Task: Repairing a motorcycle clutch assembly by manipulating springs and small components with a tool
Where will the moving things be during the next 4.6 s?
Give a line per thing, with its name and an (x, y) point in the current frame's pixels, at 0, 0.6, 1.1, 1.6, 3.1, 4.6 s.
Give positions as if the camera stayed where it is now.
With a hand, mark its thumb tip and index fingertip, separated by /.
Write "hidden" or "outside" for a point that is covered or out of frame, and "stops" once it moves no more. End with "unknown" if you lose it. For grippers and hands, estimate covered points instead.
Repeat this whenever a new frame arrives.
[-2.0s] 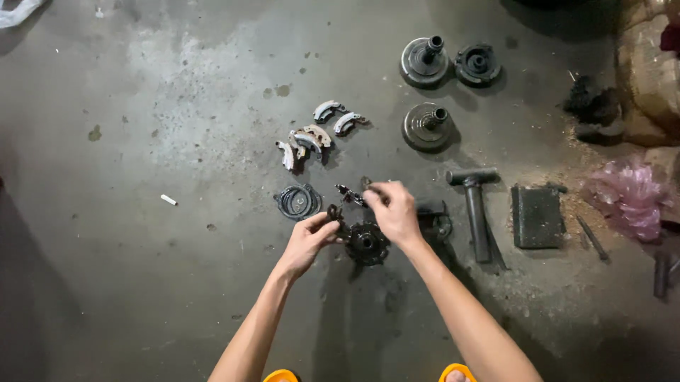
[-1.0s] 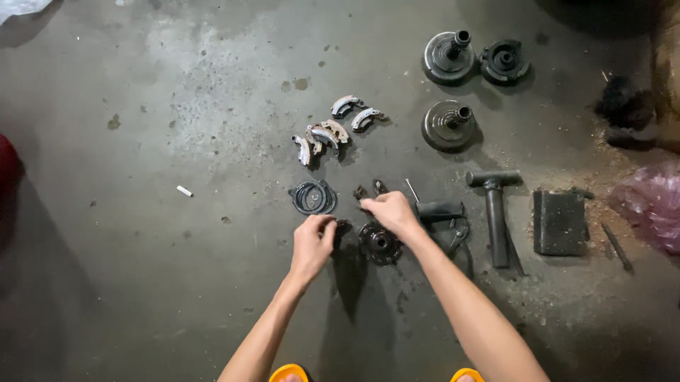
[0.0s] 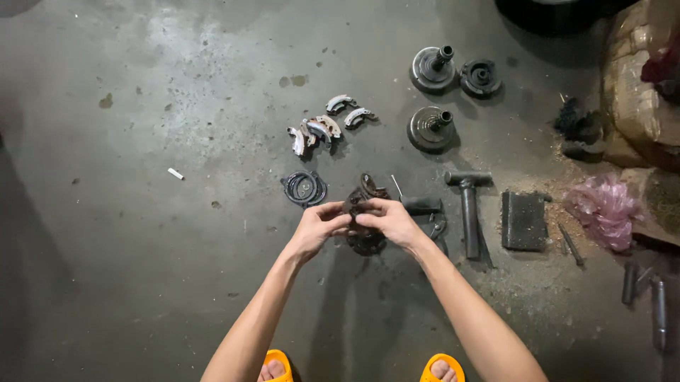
dark worn clutch shoe: (350, 212) (343, 207) (332, 221) (322, 236) (359, 208) (343, 221)
dark worn clutch shoe: (359, 202) (362, 214) hidden hidden (404, 189) (366, 219)
thin metal hook tool: hidden hidden hidden hidden (484, 217) (426, 235)
left hand: (359, 218)/(352, 207) (351, 214)/(341, 201) (390, 202)/(385, 194) (456, 165)/(456, 158) (401, 200)/(397, 197) (359, 244)/(359, 221)
right hand: (358, 219)/(357, 207) (357, 211)/(359, 208) (396, 218)/(393, 207) (406, 251)/(402, 248) (482, 211)/(482, 208) (358, 251)/(372, 242)

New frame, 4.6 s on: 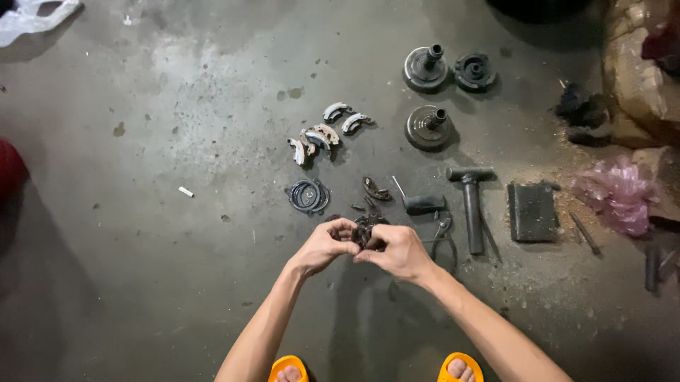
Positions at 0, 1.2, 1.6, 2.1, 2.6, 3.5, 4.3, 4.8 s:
dark worn clutch shoe: (344, 229) (280, 232) stops
dark worn clutch shoe: (364, 227) (325, 218) (344, 226) (313, 236) (325, 231) hidden hidden hidden
dark worn clutch shoe: (376, 189) (376, 189) (376, 189) (376, 189) (375, 192) (333, 202) (357, 222) (336, 238)
thin metal hook tool: (425, 241) (388, 223) (410, 229) (422, 222) (431, 216) (416, 219) (416, 222) (407, 233)
left hand: (360, 253)/(359, 229) (328, 222)/(325, 209) (350, 244)/(342, 221) (318, 248)/(312, 234) (333, 225)/(335, 217) (330, 210)/(332, 197) (350, 231)/(345, 214) (337, 229)/(332, 217)
right hand: (355, 260)/(370, 251) (349, 225)/(349, 224) (340, 250)/(358, 241) (357, 230)/(368, 226) (370, 190)/(384, 194) (399, 230)/(408, 209) (345, 241)/(365, 233) (344, 245)/(366, 238)

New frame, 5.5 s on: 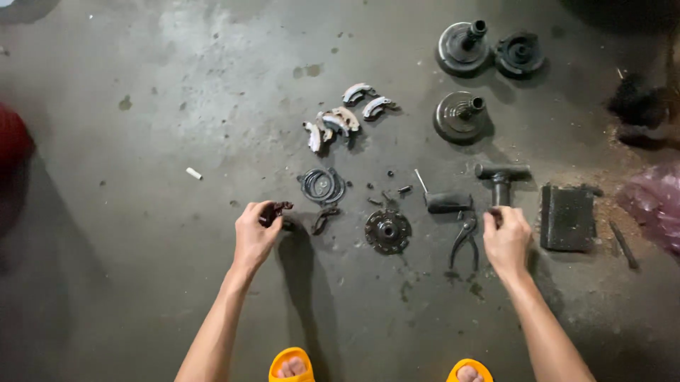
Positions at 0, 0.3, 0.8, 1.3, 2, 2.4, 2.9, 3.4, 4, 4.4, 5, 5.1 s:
round black clutch hub plate: (388, 231) (388, 231) (388, 231) (388, 231) (388, 231) (388, 231) (388, 231) (384, 225) (360, 225) stops
dark worn clutch shoe: (285, 224) (279, 228) (285, 231) (298, 241) (472, 221) (609, 115) hidden hidden hidden hidden hidden hidden
dark worn clutch shoe: (325, 219) (325, 219) (322, 234) hidden hidden hidden hidden hidden hidden hidden hidden hidden
dark worn clutch shoe: (274, 211) (269, 225) hidden hidden hidden hidden hidden hidden hidden hidden hidden hidden
silver clutch shoe with tan lining: (346, 117) (346, 117) (346, 117) (346, 117) (346, 117) (346, 117) (346, 117) (346, 117) (346, 117) (344, 130) (365, 132) (385, 184)
thin metal hook tool: (499, 218) (529, 240) stops
left hand: (279, 219)/(274, 204) (275, 232)/(281, 217) (279, 241)/(280, 222) (261, 252)/(261, 231) (336, 238)/(335, 226) (327, 228)/(332, 221) (329, 227)/(330, 218) (365, 242)/(370, 233) (327, 197)/(329, 181) (340, 141)/(348, 122) (357, 131)/(359, 120) (377, 173)/(382, 168)
right hand: (486, 217)/(491, 212) (380, 206)/(375, 199) (331, 240)/(334, 229) (309, 248)/(304, 223) (464, 217)/(466, 208) (620, 97)/(615, 94) (506, 182)/(503, 173) (421, 251)/(419, 237) (387, 274)/(383, 262) (392, 315)/(388, 306) (398, 275)/(391, 268) (417, 239)/(401, 231)

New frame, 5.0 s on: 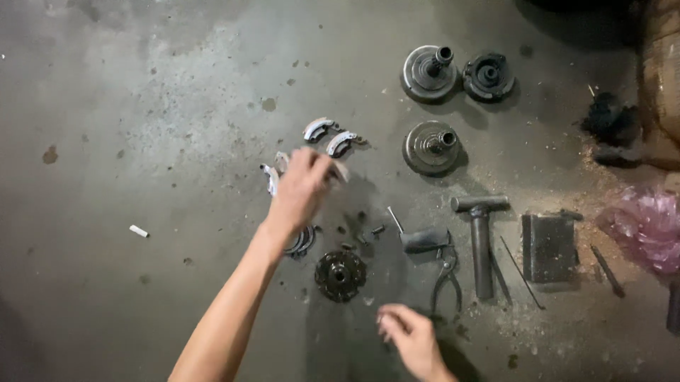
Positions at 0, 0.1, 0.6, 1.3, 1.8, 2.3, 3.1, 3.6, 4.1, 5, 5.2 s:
round black clutch hub plate: (340, 275) (340, 275) (340, 269) (345, 267) (346, 268) (346, 268) (349, 270) (355, 275) (354, 281) (344, 283) (344, 283)
silver clutch shoe with tan lining: (338, 170) (365, 230) (378, 288) (355, 305) (348, 310) (347, 304) (336, 295) (330, 289) (332, 297) (304, 297) (304, 297)
silver clutch shoe with tan lining: (283, 162) (283, 162) (283, 162) (283, 162) (293, 155) (313, 167) (376, 285) (376, 312) (374, 323) stops
silver clutch shoe with spring: (340, 142) (340, 142) (340, 142) (340, 142) (340, 142) (340, 142) (340, 142) (340, 142) (346, 141) (364, 296) (365, 315)
silver clutch shoe: (271, 178) (271, 178) (271, 178) (271, 178) (276, 165) (273, 144) (275, 166) stops
left hand: (328, 173)/(329, 163) (354, 222)/(359, 217) (328, 289)/(323, 275) (325, 268)/(323, 265) (309, 185)/(295, 166) (314, 171)/(317, 153) (363, 313)/(365, 300) (334, 321)/(335, 311) (334, 301)/(328, 303) (363, 294)/(360, 285) (362, 307)/(357, 302)
right hand: (385, 323)/(378, 313) (403, 284)/(386, 272) (370, 304)/(373, 276) (352, 318)/(349, 291) (354, 329)/(355, 304) (371, 317)/(365, 307) (376, 291)/(370, 267) (378, 314)/(371, 287) (368, 159)/(358, 141) (360, 311)/(371, 294) (353, 342)/(361, 325)

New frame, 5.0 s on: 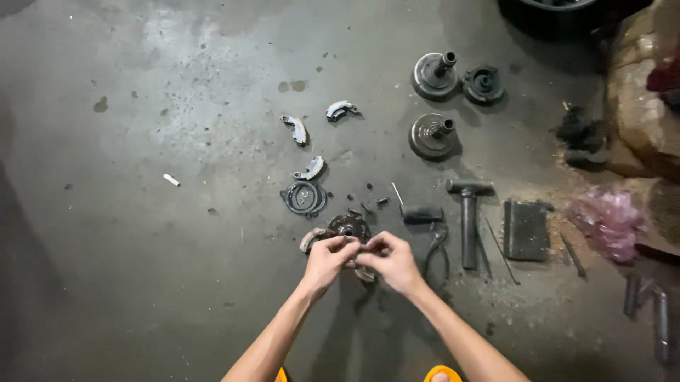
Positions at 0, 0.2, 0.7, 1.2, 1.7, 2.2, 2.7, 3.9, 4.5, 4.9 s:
round black clutch hub plate: (348, 231) (348, 231) (349, 230) (335, 234) (337, 234) (338, 239) (336, 238) (343, 238) stops
silver clutch shoe with tan lining: (311, 239) (311, 239) (322, 227) (312, 213) (312, 217) (312, 217) (312, 217) (352, 227) (371, 260) (372, 260)
silver clutch shoe with tan lining: (364, 274) (364, 274) (364, 274) (323, 270) hidden hidden hidden (303, 232) (339, 218) (341, 218)
silver clutch shoe with spring: (359, 255) (359, 270) (370, 221) (362, 245) (369, 253) (369, 253) (369, 253) (347, 284) hidden hidden
small black rubber damper: (369, 186) (369, 186) (369, 186) (369, 186) (374, 178) (348, 225) (344, 227) hidden hidden hidden
small black rubber damper: (350, 196) (350, 196) (350, 196) (350, 196) (350, 196) (350, 196) (350, 196) (352, 184) (363, 220) (359, 227)
left hand: (360, 246)/(357, 241) (358, 259)/(353, 257) (322, 244)/(313, 223) (316, 223)/(314, 203) (343, 249)/(341, 234) (341, 248)/(342, 237) (338, 248)/(343, 238) (337, 236)/(346, 217) (346, 249)/(331, 219) (344, 248)/(330, 219)
right hand: (356, 260)/(366, 248) (348, 283)/(357, 267) (372, 230)/(363, 208) (360, 250)/(356, 229) (371, 186)/(374, 184) (352, 230)/(347, 223) (346, 231)/(346, 227) (352, 196)/(355, 184) (364, 228)/(363, 221) (360, 236)/(363, 232)

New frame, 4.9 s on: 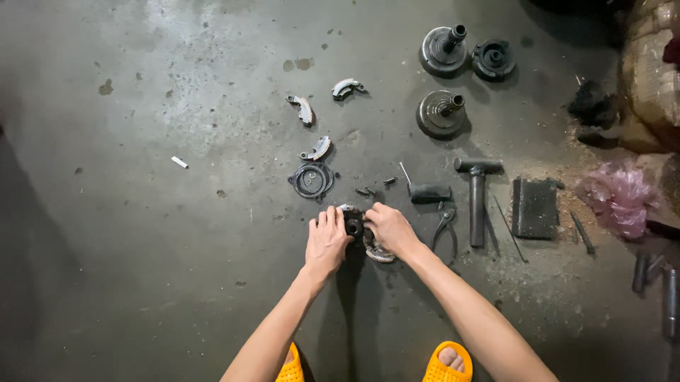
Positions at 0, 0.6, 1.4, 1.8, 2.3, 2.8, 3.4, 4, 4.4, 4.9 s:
round black clutch hub plate: (352, 226) (351, 225) (347, 232) (352, 219) (351, 221) (351, 219) (347, 224) (369, 235) (375, 251) (376, 247)
silver clutch shoe with tan lining: (378, 250) (368, 221) hidden hidden hidden hidden hidden hidden hidden hidden
silver clutch shoe with tan lining: (347, 209) (353, 232) (362, 266) (377, 246) (377, 246) (378, 243) (363, 217) hidden hidden hidden
silver clutch shoe with spring: hidden hidden (351, 213) (345, 201) (345, 202) (343, 201) hidden hidden hidden hidden
left hand: (351, 239)/(337, 210) (348, 236)/(347, 201) (336, 255)/(346, 210) (354, 253)/(337, 204) (355, 253)/(336, 207) (354, 251)/(337, 205) (359, 251)/(345, 202) (387, 274)/(359, 202) (394, 277)/(377, 212) (395, 282)/(373, 214)
right hand: (366, 227)/(370, 223) (398, 220)/(402, 204) (344, 179)/(343, 174) (377, 220)/(376, 215) (364, 218)/(366, 215) (382, 245)/(381, 203) (377, 218)/(380, 202) (376, 257)/(381, 206) (394, 263)/(379, 200) (384, 270)/(380, 216)

